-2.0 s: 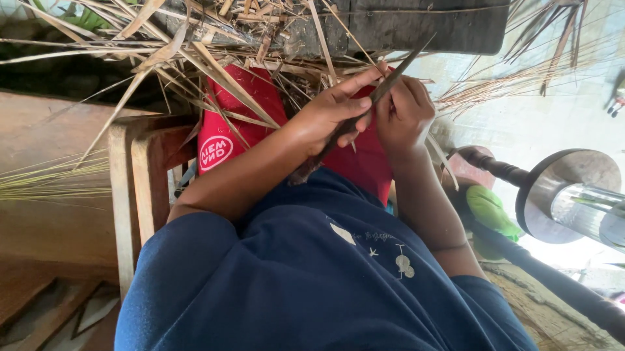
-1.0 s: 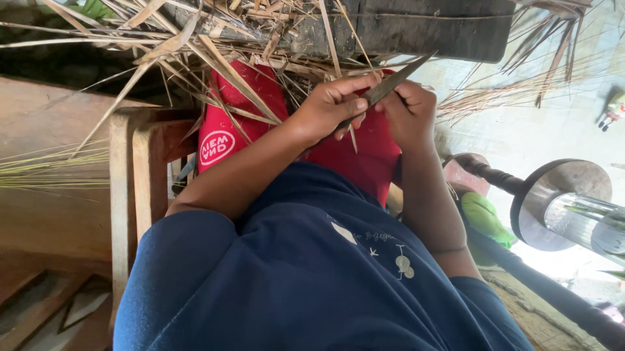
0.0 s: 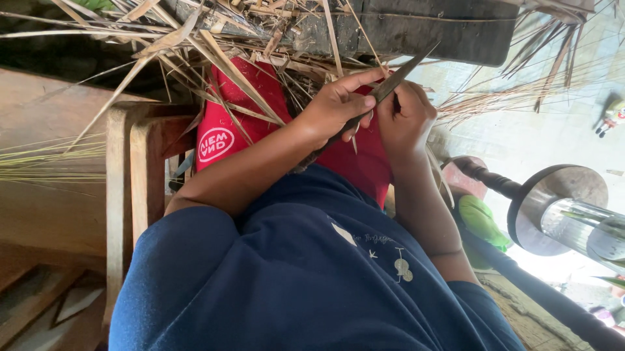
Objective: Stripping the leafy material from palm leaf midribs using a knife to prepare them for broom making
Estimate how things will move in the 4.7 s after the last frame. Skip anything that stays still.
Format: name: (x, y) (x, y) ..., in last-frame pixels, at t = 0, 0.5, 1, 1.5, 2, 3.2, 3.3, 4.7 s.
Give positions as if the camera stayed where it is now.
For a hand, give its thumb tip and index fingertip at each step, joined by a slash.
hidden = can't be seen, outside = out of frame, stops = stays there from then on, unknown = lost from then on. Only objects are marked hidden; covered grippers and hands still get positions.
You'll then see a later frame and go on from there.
long dark knife: (374, 98) (365, 76) (380, 102) (377, 86) (378, 98) (371, 92) (374, 86) (361, 90)
thin palm leaf midrib: (373, 53) (367, 38) (374, 53) (374, 47) (364, 46) (377, 52) (378, 47) (390, 52)
left hand: (372, 100)/(383, 70) (363, 86)/(370, 51) (381, 102)/(393, 71) (376, 95)/(381, 60) (370, 105)/(387, 75) (367, 94)/(381, 71) (368, 91)/(381, 67) (352, 97)/(373, 62)
right hand: (392, 83)/(385, 81) (393, 83)/(390, 73) (395, 86)/(390, 83) (398, 87)/(397, 111) (389, 89)/(382, 96) (381, 92)/(375, 90) (382, 93)/(377, 89) (392, 96)/(380, 95)

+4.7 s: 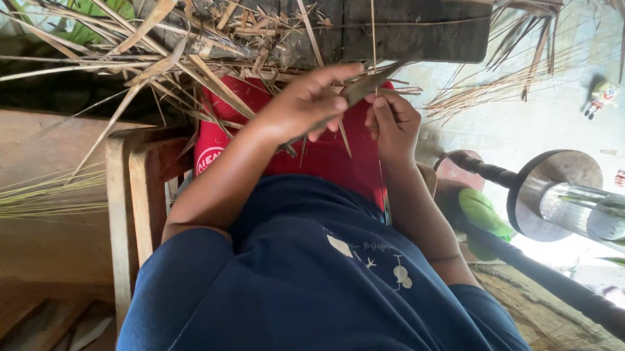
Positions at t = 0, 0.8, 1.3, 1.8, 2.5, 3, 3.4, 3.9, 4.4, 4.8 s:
long dark knife: (350, 96) (353, 91) (362, 112) (364, 121) (365, 125) (363, 123) (342, 88) (351, 105) (323, 77) (355, 112)
thin palm leaf midrib: (374, 57) (370, 55) (371, 73) (369, 81) (368, 84) (365, 81) (357, 75) (351, 72) (344, 86) (352, 75)
left hand: (341, 103)/(358, 68) (346, 95)/(361, 61) (357, 117)/(376, 89) (358, 126)/(379, 102) (360, 128)/(380, 103) (357, 126)/(375, 101) (340, 98)/(346, 61) (347, 109)/(364, 89) (323, 80)/(335, 62) (350, 116)/(365, 91)
right hand: (380, 98)/(368, 98) (375, 110)/(365, 111) (370, 106)/(368, 108) (378, 115)/(374, 122) (379, 118)/(374, 124) (371, 118)/(369, 127) (362, 110)/(357, 118) (363, 115)/(364, 128) (353, 110)/(344, 111) (359, 105)/(352, 109)

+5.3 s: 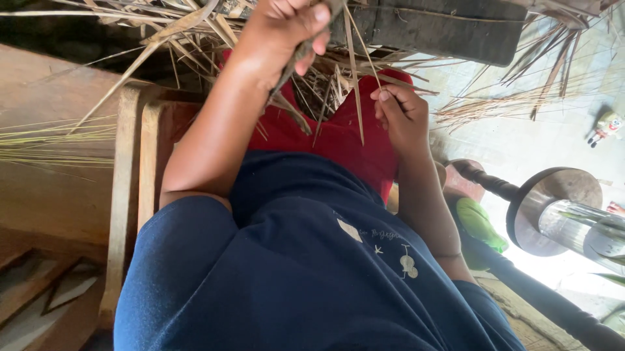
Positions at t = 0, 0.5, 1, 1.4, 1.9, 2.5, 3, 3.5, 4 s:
long dark knife: (317, 24) (224, 19) (383, 98) (377, 104) (379, 96) (377, 97) (373, 89) (342, 52) (380, 107)
thin palm leaf midrib: (371, 62) (420, 51) (394, 58) (388, 58) (389, 55) (386, 59) (383, 55) (380, 64) (387, 69)
left hand: (327, 14)/(331, 10) outside (380, 100)/(394, 76) (383, 97)/(391, 80) (382, 95)/(393, 76) (377, 99)/(389, 76) (373, 90)/(388, 69) (348, 55)/(362, 26) (375, 110)/(400, 88)
right hand: (384, 93)/(373, 96) (412, 80)/(401, 79) (396, 89)/(389, 89) (398, 96)/(392, 102) (399, 90)/(391, 101) (387, 90)/(380, 87) (383, 92)/(378, 87) (381, 92)/(378, 88) (392, 99)/(393, 110)

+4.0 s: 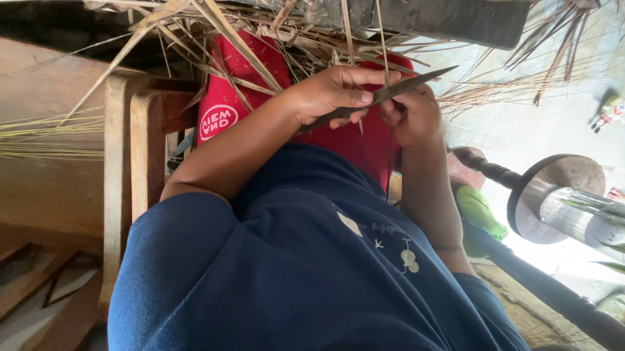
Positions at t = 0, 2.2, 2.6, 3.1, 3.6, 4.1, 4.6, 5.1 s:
long dark knife: (377, 97) (227, 40) (377, 78) (377, 73) (378, 90) (380, 91) (377, 89) (377, 85)
thin palm leaf midrib: (385, 57) (462, 33) (399, 36) (394, 32) (391, 39) (395, 42) (382, 45) (387, 46)
left hand: (372, 100)/(398, 76) outside/(250, 6) (377, 79)/(394, 59) (378, 74)/(392, 54) (383, 85)/(397, 62) (383, 89)/(397, 66) (382, 87)/(392, 63) (374, 86)/(382, 56)
right hand: (389, 87)/(390, 100) (438, 63)/(431, 57) (391, 76)/(385, 73) (389, 79)/(379, 75) (399, 80)/(390, 91) (399, 80)/(389, 92) (391, 82)/(386, 102) (396, 83)/(394, 104)

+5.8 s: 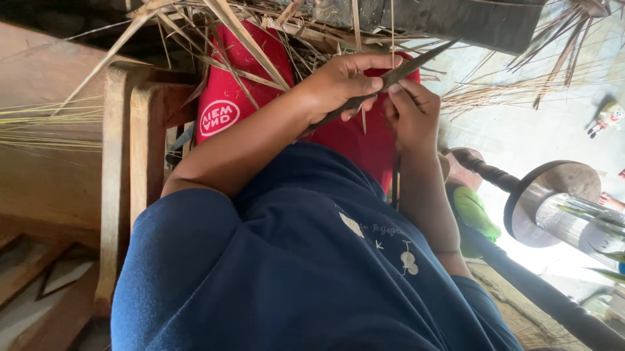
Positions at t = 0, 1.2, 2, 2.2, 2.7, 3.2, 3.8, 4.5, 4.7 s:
long dark knife: (382, 83) (236, 39) (390, 93) (392, 104) (392, 98) (384, 81) (372, 70) (315, 15) (317, 31)
thin palm leaf midrib: (393, 44) (466, 53) (404, 55) (406, 60) (403, 58) (392, 48) (385, 47) (390, 47) (417, 52)
left hand: (381, 84)/(398, 61) outside/(264, 14) (389, 97)/(413, 73) (386, 107)/(415, 83) (387, 99)/(409, 77) (382, 85)/(401, 65) (372, 78)/(393, 58) (326, 4)/outside (329, 24)/(341, 4)
right hand: (393, 86)/(390, 104) (459, 75)/(438, 70) (398, 87)/(394, 97) (405, 87)/(407, 119) (403, 98)/(401, 111) (388, 85)/(385, 84) (388, 89)/(376, 87) (398, 81)/(387, 79) (418, 75)/(398, 69)

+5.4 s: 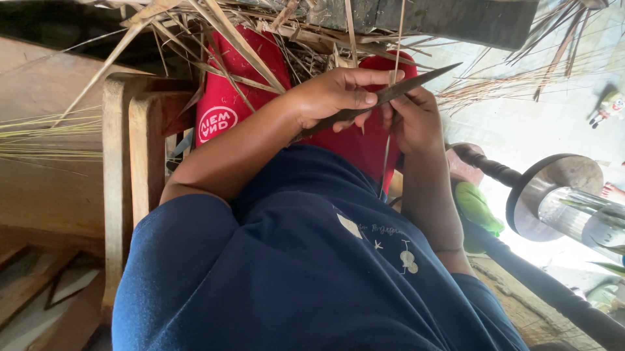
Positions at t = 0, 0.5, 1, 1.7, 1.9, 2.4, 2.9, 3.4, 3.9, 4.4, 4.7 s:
long dark knife: (380, 98) (387, 97) (377, 86) (371, 76) (369, 73) (379, 93) (383, 104) (369, 66) (354, 60) (365, 66) (361, 66)
thin palm leaf midrib: (397, 57) (401, 56) (386, 49) (382, 47) (379, 52) (391, 55) (401, 58) (390, 58) (372, 59) (376, 62) (378, 64)
left hand: (376, 100)/(399, 74) (382, 99)/(402, 74) (377, 88)/(396, 74) (370, 83)/(390, 60) (366, 78)/(385, 54) (375, 97)/(397, 76) (378, 105)/(401, 87) (364, 71)/(380, 44) (352, 68)/(369, 47) (362, 76)/(383, 49) (358, 70)/(377, 42)
right hand: (392, 92)/(386, 97) (397, 101)/(406, 115) (388, 89)/(380, 95) (386, 90)/(372, 88) (394, 83)/(373, 90) (391, 88)/(385, 93) (396, 98)/(395, 118) (389, 88)/(385, 100) (378, 93)/(375, 104) (386, 96)/(371, 109) (387, 98)/(374, 109)

